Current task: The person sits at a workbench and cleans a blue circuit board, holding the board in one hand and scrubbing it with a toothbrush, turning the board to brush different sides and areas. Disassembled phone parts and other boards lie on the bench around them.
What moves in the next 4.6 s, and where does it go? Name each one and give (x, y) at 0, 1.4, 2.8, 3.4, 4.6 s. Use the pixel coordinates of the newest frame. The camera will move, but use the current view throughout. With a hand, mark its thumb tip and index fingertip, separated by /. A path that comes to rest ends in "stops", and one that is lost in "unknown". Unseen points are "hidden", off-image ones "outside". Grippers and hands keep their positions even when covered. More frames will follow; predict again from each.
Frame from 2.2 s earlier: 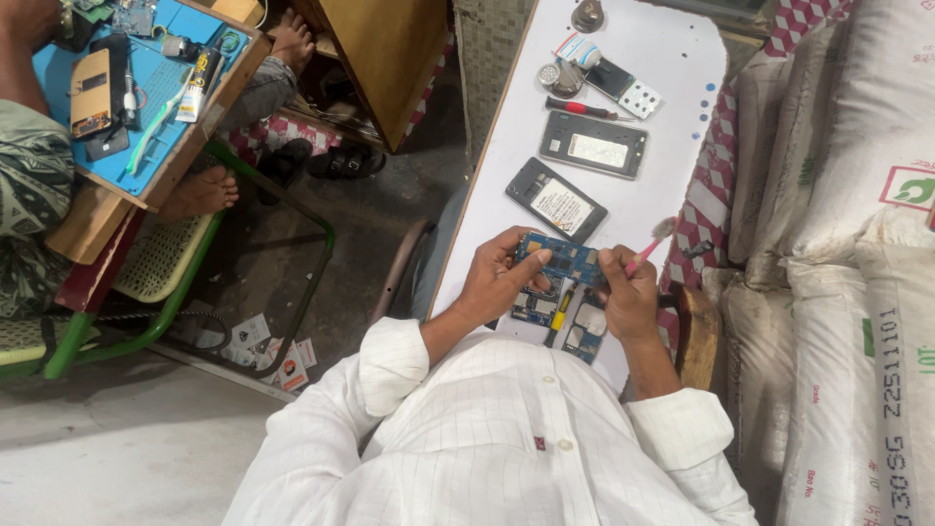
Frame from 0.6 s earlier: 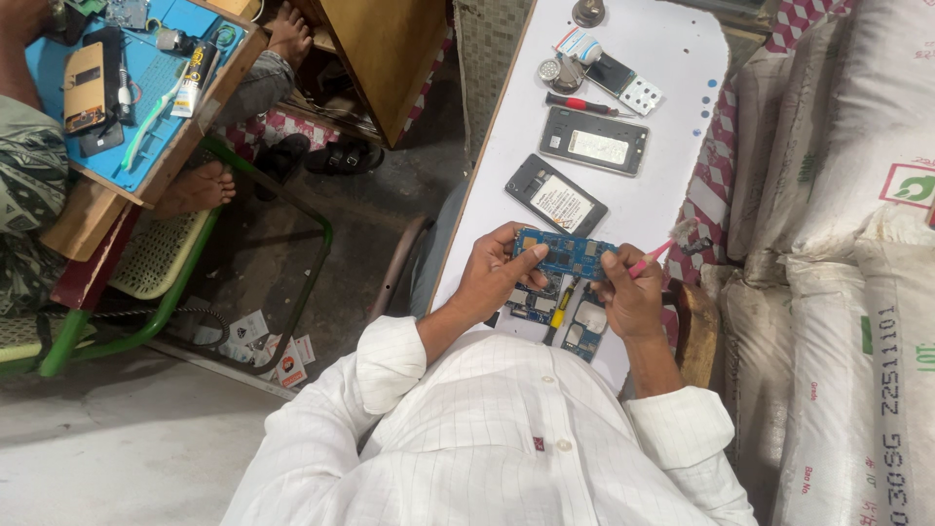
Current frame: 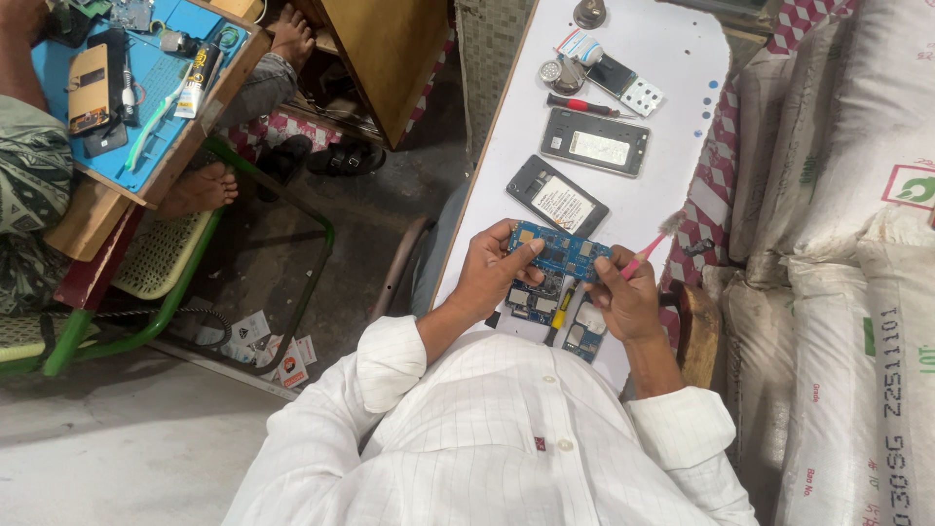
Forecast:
long blue circuit board: (561, 251) (567, 263) (557, 292) (561, 301) (559, 280)
pink toothbrush: (647, 250) (644, 254) (619, 261) (625, 266) (631, 260)
left hand: (539, 243)/(539, 243) (541, 251)/(546, 247) (548, 263)/(552, 255) (557, 273)/(560, 267) (557, 277)/(559, 264)
right hand: (601, 258)/(598, 270) (601, 286)/(594, 270) (574, 277)/(569, 272) (578, 278)/(580, 287) (579, 266)/(584, 269)

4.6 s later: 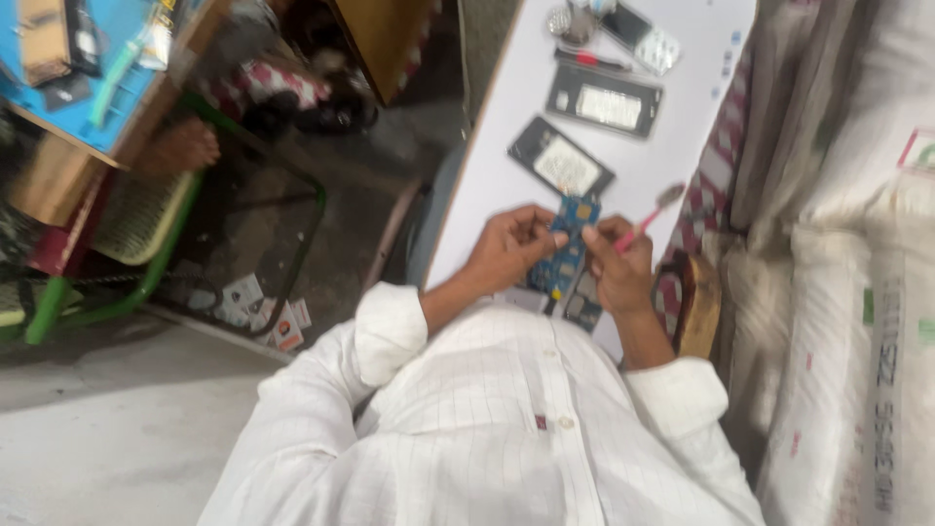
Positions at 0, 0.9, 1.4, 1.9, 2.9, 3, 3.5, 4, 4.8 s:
long blue circuit board: (565, 245) (580, 246) (581, 244) (589, 246) (579, 267) (581, 268) (580, 267) (578, 270) (566, 264)
pink toothbrush: (643, 225) (657, 230) (653, 237) (661, 236) (644, 254) (645, 256) (638, 259) (624, 264) (589, 278)
left hand: (564, 242)/(567, 228) (575, 247)/(577, 235) (574, 245)/(576, 234) (577, 250)/(584, 230) (572, 242)/(572, 240) (572, 245)/(571, 241) (574, 249)/(572, 234) (572, 256)/(572, 245) (554, 251)/(546, 252)
right hand: (587, 231)/(593, 234) (599, 240)/(600, 248) (605, 236)/(599, 247) (610, 234)/(608, 249) (596, 248)/(597, 262) (599, 253)/(598, 265) (593, 252)/(595, 264) (588, 255)/(595, 268) (568, 266)/(584, 273)

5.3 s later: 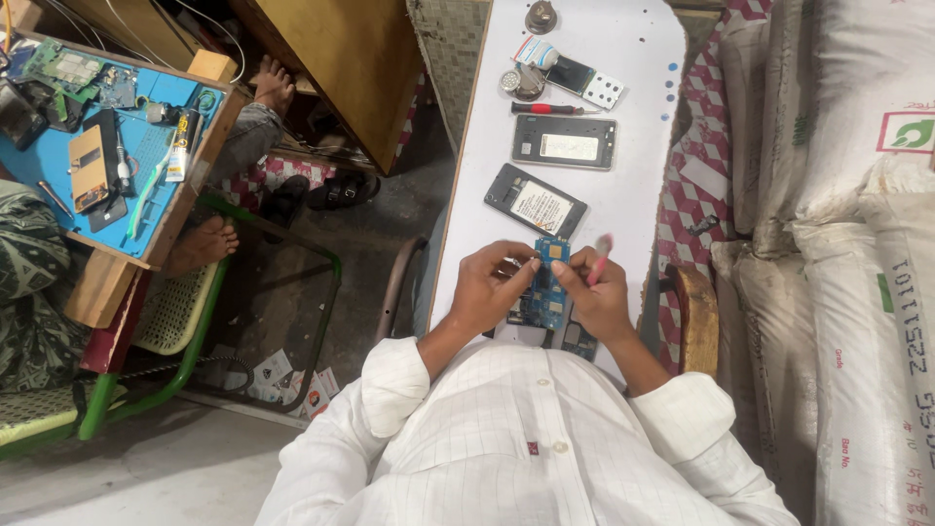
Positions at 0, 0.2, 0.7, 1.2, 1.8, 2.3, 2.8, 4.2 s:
pink toothbrush: (598, 264) (608, 253) (606, 260) (571, 283) (593, 269) (594, 262) (558, 282) (597, 253)
right hand: (558, 267)/(565, 280) (563, 263)/(566, 276) (563, 267)/(568, 278) (549, 274)/(565, 286) (556, 269)/(562, 278) (555, 268)/(563, 281) (540, 273)/(555, 282) (558, 260)/(566, 274)

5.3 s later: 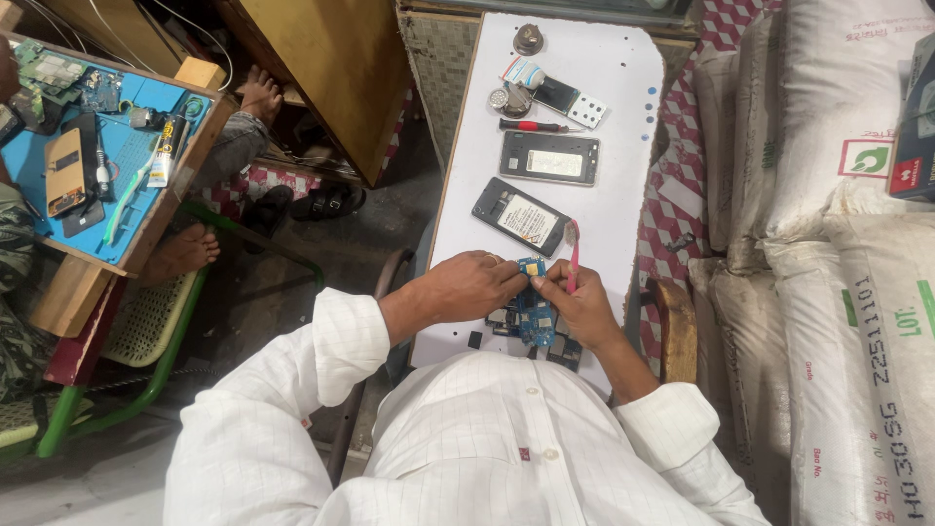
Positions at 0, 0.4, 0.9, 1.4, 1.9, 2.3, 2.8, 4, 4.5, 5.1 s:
long blue circuit board: (536, 302) (535, 304) (538, 298) (552, 279) (548, 278) (544, 283) (544, 281) (536, 281) (537, 282) (566, 270)
pink toothbrush: (574, 260) (571, 262) (585, 260) (618, 257) (602, 302) (599, 315) (594, 315) (550, 325) (583, 294) (646, 263)
left hand: (505, 296)/(514, 282) (506, 288)/(506, 281) (520, 286)/(517, 273) (528, 268)/(531, 252) (534, 272)/(536, 260) (533, 278)/(533, 266) (533, 278)/(529, 269) (527, 274)/(523, 271) (517, 266)/(517, 265) (510, 267)/(509, 257)
right hand: (536, 281)/(541, 289) (534, 280)/(540, 290) (543, 275)/(548, 286) (566, 264)/(572, 278) (556, 280)/(568, 289) (550, 289)/(569, 296) (548, 286)/(567, 296) (535, 288)/(553, 294) (546, 277)/(557, 287) (581, 262)/(587, 274)

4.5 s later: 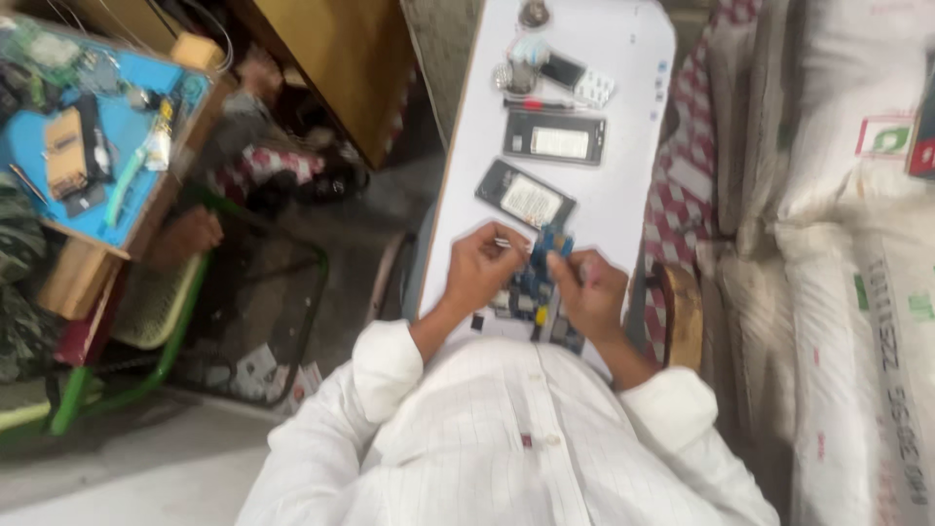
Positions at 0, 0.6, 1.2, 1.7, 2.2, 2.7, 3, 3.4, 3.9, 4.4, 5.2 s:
long blue circuit board: (544, 263) (573, 251) (570, 257) (568, 260) (567, 260) (566, 260) (564, 262) (562, 261) (563, 261) (558, 265) (554, 270)
pink toothbrush: (589, 275) (652, 244) (649, 250) (646, 252) (646, 252) (645, 252) (644, 253) (641, 254) (643, 252) (624, 250) (620, 255)
left hand: (524, 247)/(523, 246) (517, 248)/(516, 238) (524, 255)/(515, 242) (520, 250)/(515, 229) (512, 242)/(510, 226) (509, 241)/(509, 226) (504, 243)/(507, 231) (501, 244)/(506, 232) (494, 241)/(501, 227) (507, 251)/(508, 237) (506, 250)/(507, 239)
right hand: (553, 258)/(563, 268) (588, 243)/(593, 255) (583, 252)/(592, 264) (582, 253)/(587, 264) (581, 253)/(588, 264) (579, 254)/(587, 263) (579, 256)/(587, 264) (576, 256)/(584, 265) (576, 254)/(584, 264) (574, 252)/(576, 268) (570, 257)/(574, 270)

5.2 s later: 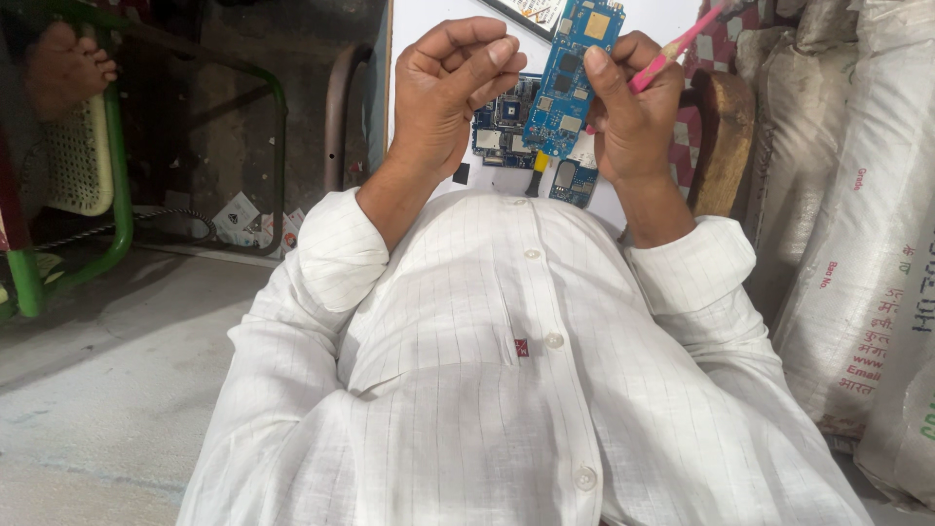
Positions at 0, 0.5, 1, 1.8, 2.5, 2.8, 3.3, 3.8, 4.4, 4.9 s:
long blue circuit board: (571, 79) (571, 75) (569, 81) (562, 85) (559, 84) (558, 81) (548, 88) (546, 90) stops
pink toothbrush: (675, 47) (677, 44) (674, 48) (665, 56) (662, 57) (661, 54) (644, 68) (641, 76) (638, 88) (644, 65)
left hand: (500, 51)/(501, 30) (501, 50)/(503, 16) (514, 63)/(507, 35) (517, 70)/(516, 45) (498, 50)/(507, 34) (501, 52)/(511, 51) (524, 62)/(526, 64) (521, 71)/(522, 66) stops
right hand: (597, 56)/(599, 78) (594, 55)/(596, 77) (590, 59)/(593, 80) (580, 67)/(585, 80) (580, 64)/(585, 80) (576, 65)/(582, 78) (562, 73)/(568, 78) (556, 77)/(568, 85) (558, 86)/(572, 95) (562, 75)/(568, 90)

